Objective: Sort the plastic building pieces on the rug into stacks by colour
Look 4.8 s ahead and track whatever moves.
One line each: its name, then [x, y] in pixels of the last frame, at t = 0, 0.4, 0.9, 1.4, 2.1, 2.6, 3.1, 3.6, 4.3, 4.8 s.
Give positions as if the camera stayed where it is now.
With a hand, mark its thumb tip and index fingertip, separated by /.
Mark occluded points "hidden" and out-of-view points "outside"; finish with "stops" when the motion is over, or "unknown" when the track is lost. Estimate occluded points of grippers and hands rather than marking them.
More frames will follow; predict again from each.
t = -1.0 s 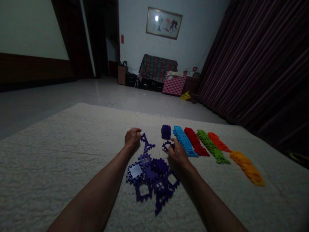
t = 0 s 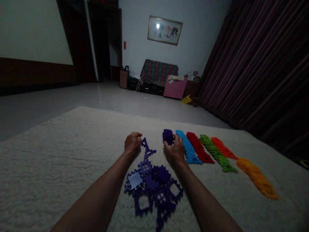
solid purple square piece: [162, 175] [162, 175] [162, 175] [162, 175] [162, 175] [162, 175] [162, 173] [169, 144] stops
right hand: [166, 141]/[172, 134] [166, 140]/[172, 135] [165, 140]/[172, 135] [163, 140]/[171, 133] [163, 140]/[171, 132] [167, 145]/[170, 139] [163, 179]/[160, 165] [166, 145]/[171, 137] [166, 141]/[172, 135] [161, 149]/[159, 149]

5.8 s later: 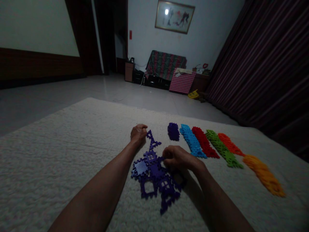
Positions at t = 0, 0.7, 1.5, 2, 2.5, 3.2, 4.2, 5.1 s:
purple square piece with arched hole: [164, 163] [172, 149] [175, 136] stops
purple square window piece: [150, 157] [150, 157] [150, 157] [150, 157] [150, 157] [163, 153] [165, 152] [179, 156]
glossy solid purple square piece: [141, 168] [141, 168] [141, 168] [141, 168] [141, 168] [141, 168] [141, 168] [145, 175]
left hand: [144, 130]/[147, 127] [144, 130]/[147, 128] [144, 130]/[147, 128] [143, 129]/[146, 127] [142, 128]/[146, 126] [143, 128]/[146, 127] [150, 138]/[155, 136] [151, 197]/[154, 160]
right hand: [168, 162]/[165, 159] [169, 147]/[168, 147] [178, 136]/[175, 132] [167, 144]/[164, 144] [150, 159]/[154, 155] [163, 148]/[160, 146] [163, 154]/[166, 150] [180, 155]/[178, 152]

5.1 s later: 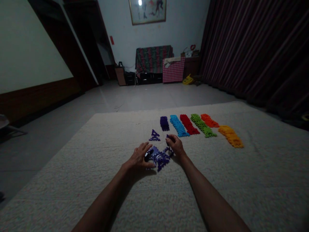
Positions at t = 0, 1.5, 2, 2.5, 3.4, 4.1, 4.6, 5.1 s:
purple square window piece: [168, 139] [168, 134] [168, 134] [168, 134] [167, 135] [165, 126] stops
solid purple square piece: [154, 151] hidden [158, 143] stops
purple square window piece: [160, 158] hidden [162, 151] [159, 150] stops
purple square frame piece: [150, 162] hidden hidden [149, 147] stops
glossy solid purple square piece: [147, 155] [144, 146] stops
purple triangle piece: [161, 164] [163, 163] [160, 159] [157, 154] stops
left hand: [153, 166]/[152, 145] [166, 164]/[165, 144] [163, 158]/[164, 145] [147, 130]/[147, 128] unknown
right hand: [166, 138]/[167, 137] [167, 131]/[167, 130] [168, 130]/[168, 130] unknown

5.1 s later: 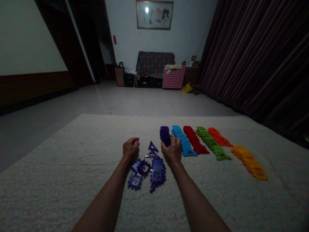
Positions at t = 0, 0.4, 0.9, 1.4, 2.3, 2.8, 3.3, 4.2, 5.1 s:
solid purple square piece: [158, 164] [158, 164] [158, 163] [161, 160] [162, 156] [165, 158] [165, 156] [166, 144] [167, 143]
purple square window piece: [158, 175] [158, 175] [158, 175] [158, 175] [157, 166] stops
right hand: [163, 142]/[170, 135] [163, 151]/[161, 149] [157, 167]/[158, 158] [160, 161]/[160, 159] [165, 156]/[159, 152] [165, 160]/[162, 150] [163, 156]/[166, 151] [164, 145]/[168, 137] [166, 148]/[164, 145]

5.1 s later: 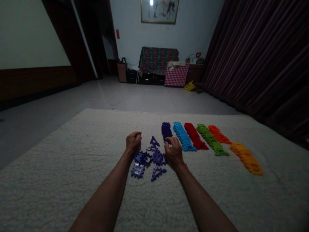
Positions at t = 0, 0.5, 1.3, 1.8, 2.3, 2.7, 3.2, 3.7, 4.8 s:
purple square window piece: [158, 158] [158, 158] [160, 159] [159, 159] [159, 160] [159, 159] [155, 158] [157, 154] [168, 140]
glossy solid purple square piece: [140, 158] [140, 159] hidden hidden hidden [142, 164] stops
left hand: [140, 136]/[142, 133] [143, 148]/[144, 144] [144, 155]/[146, 151] [146, 155]/[146, 151] [142, 155]/[146, 151] [138, 155]/[144, 150] [138, 152]/[141, 147] stops
right hand: [167, 142]/[165, 140] [161, 157]/[160, 150] [159, 162]/[160, 154] [159, 162]/[159, 153] [159, 163]/[158, 154] [158, 162]/[158, 153] [155, 161]/[152, 151] [158, 158]/[157, 148] [170, 146]/[168, 137]

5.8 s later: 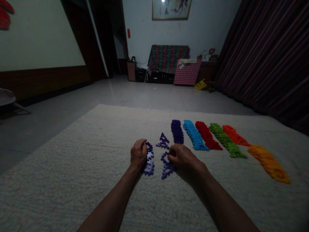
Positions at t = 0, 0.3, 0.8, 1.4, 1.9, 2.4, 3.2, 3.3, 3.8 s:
purple square frame piece: [167, 159] [173, 151] [179, 140] [179, 137] stops
right hand: [171, 156]/[172, 157] [174, 148]/[174, 150] [183, 139]/[179, 136] [177, 143]/[173, 140] [171, 147]/[167, 146] [170, 147]/[166, 147] [168, 148]/[164, 146] [164, 151]/[160, 147] [159, 153]/[153, 152]

